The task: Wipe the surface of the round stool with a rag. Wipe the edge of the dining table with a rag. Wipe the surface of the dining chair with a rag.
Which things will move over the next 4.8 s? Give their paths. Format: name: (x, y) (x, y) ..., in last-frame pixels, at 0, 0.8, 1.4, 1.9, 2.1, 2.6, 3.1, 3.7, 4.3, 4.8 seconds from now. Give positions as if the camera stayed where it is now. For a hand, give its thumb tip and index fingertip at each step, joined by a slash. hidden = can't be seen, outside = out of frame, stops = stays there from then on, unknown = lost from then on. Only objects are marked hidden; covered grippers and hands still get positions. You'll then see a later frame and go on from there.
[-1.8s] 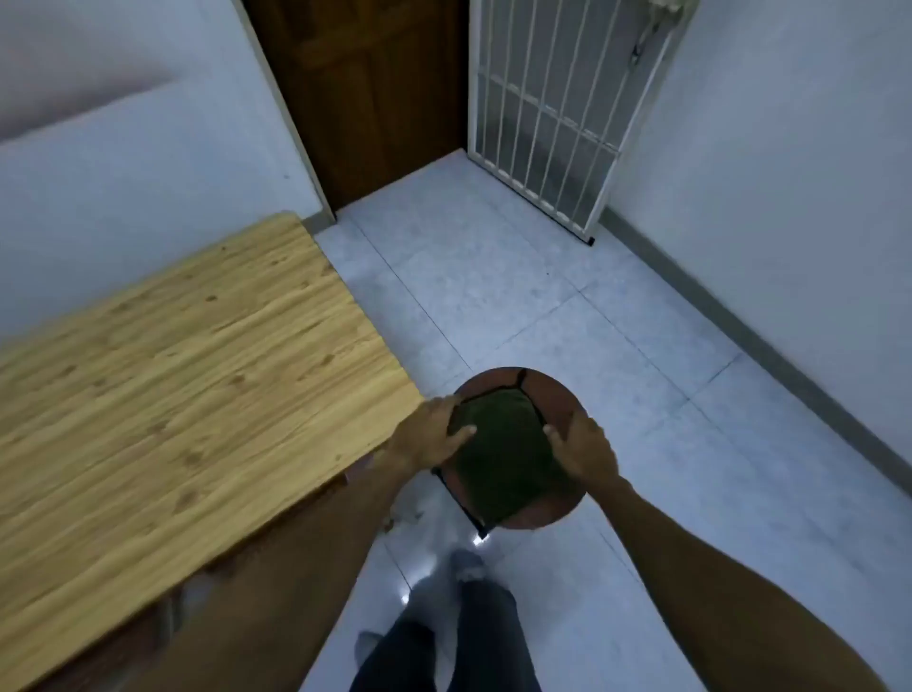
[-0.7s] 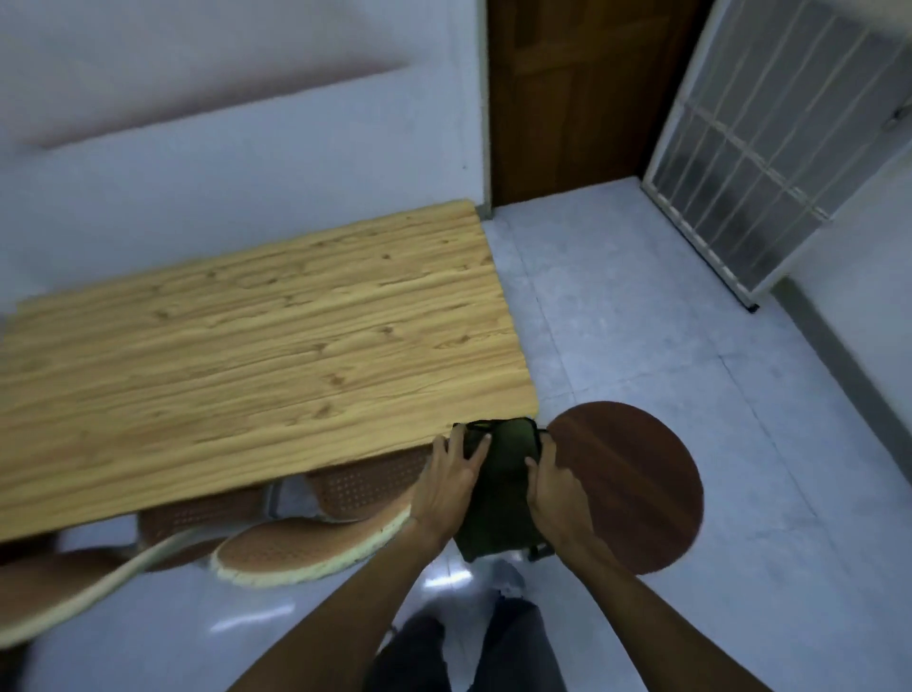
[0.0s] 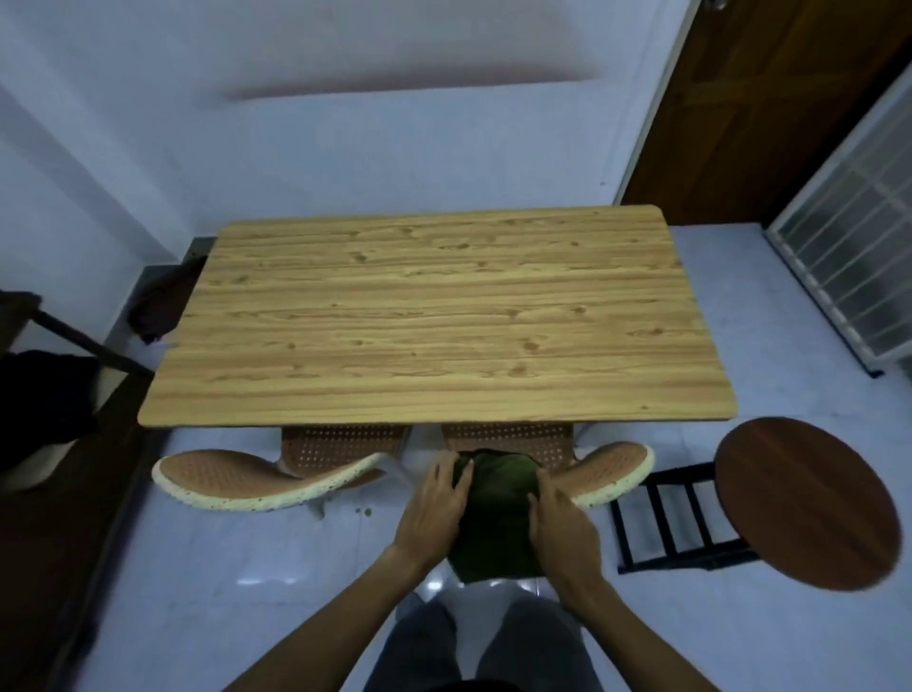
dark green rag: (497, 515) (477, 488) (462, 484) (493, 496) (454, 485) (497, 496) (551, 493) (628, 455) (611, 478) (634, 457)
left hand: (455, 510)/(465, 462) (393, 428)/(398, 397) (408, 422)/(402, 389) (404, 420)/(401, 392) (403, 415)/(402, 393) (429, 442)/(429, 429) (489, 506)/(478, 474) (506, 511)/(467, 476) (511, 501)/(467, 472) (525, 504)/(459, 463)
right hand: (531, 500)/(539, 474) (441, 498)/(458, 465) (436, 487)/(445, 471) (462, 511)/(468, 481) (417, 474)/(427, 463) (488, 513)/(483, 488) (524, 506)/(523, 491) (644, 423)/(632, 433) (591, 482)/(581, 475) (651, 433)/(634, 439)

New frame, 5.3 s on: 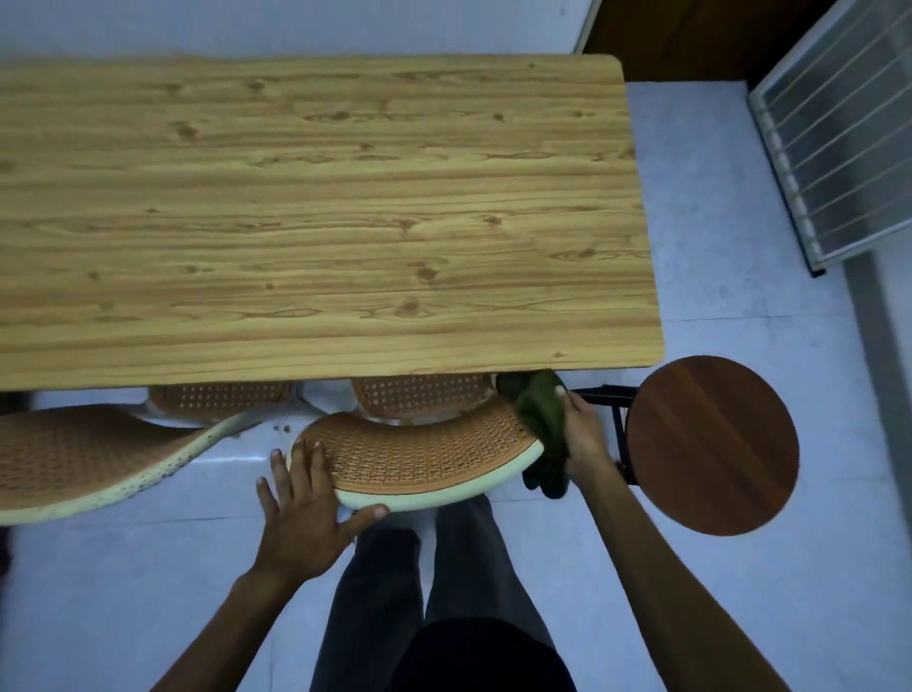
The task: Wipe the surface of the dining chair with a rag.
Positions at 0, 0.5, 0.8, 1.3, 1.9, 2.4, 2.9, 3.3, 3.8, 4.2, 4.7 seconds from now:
dark green rag: (542, 425) (471, 472) (418, 486) (281, 494) outside outside outside outside outside outside outside
left hand: (382, 504)/(318, 445) (378, 504)/(315, 441) (325, 516)/(288, 437) (56, 580)/(75, 466) outside outside outside outside outside outside outside
right hand: (553, 390)/(538, 395) (435, 495)/(434, 477) (387, 507)/(385, 487) (265, 497)/(283, 474) outside outside outside outside outside outside outside

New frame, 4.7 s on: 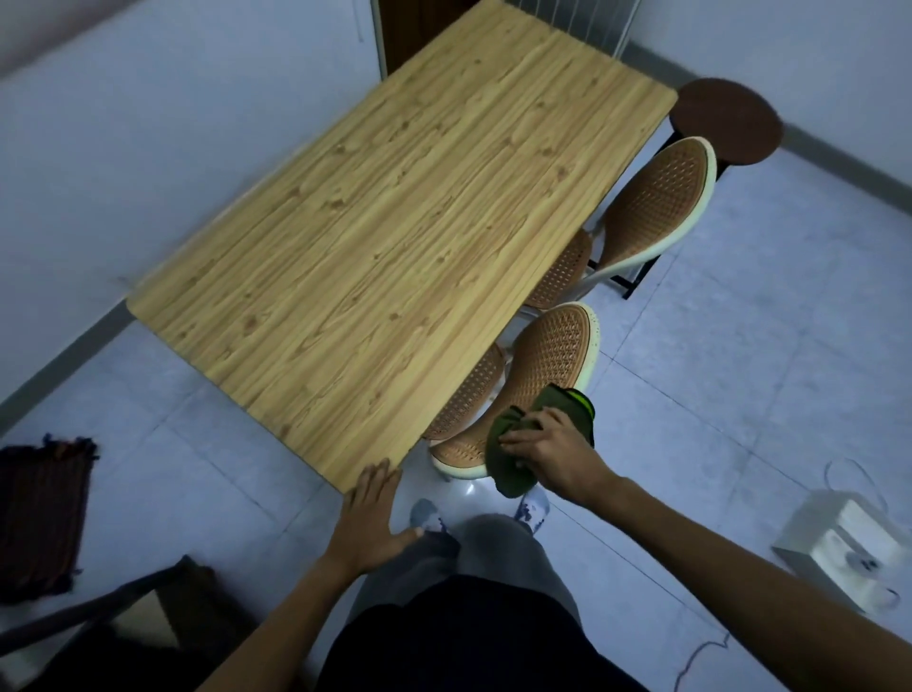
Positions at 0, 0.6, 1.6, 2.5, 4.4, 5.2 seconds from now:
dark green rag: (540, 437) (501, 462) (557, 313) (572, 331) (480, 421) (566, 399)
left hand: (421, 529)/(393, 475) (436, 504)/(396, 468) (555, 428)/(499, 429) (552, 426)/(491, 434) (547, 430)/(477, 425) (538, 390)/(543, 414)
right hand: (521, 462)/(505, 449) (473, 493)/(454, 473) (556, 290)/(551, 304) (570, 306)/(564, 301) (511, 409)/(505, 404) (575, 382)/(556, 360)

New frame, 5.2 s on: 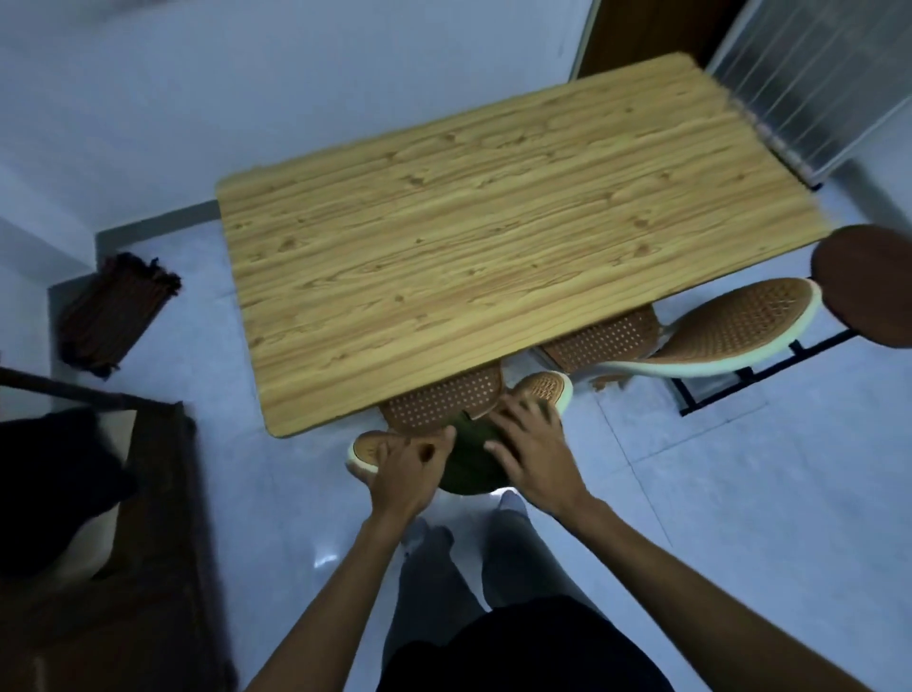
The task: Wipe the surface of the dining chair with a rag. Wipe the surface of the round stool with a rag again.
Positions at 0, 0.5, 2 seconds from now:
dark green rag: (473, 454) (521, 448) outside
left hand: (446, 429)/(447, 455) (513, 409)/(492, 405) outside
right hand: (488, 443)/(492, 414) (554, 422)/(555, 430) outside

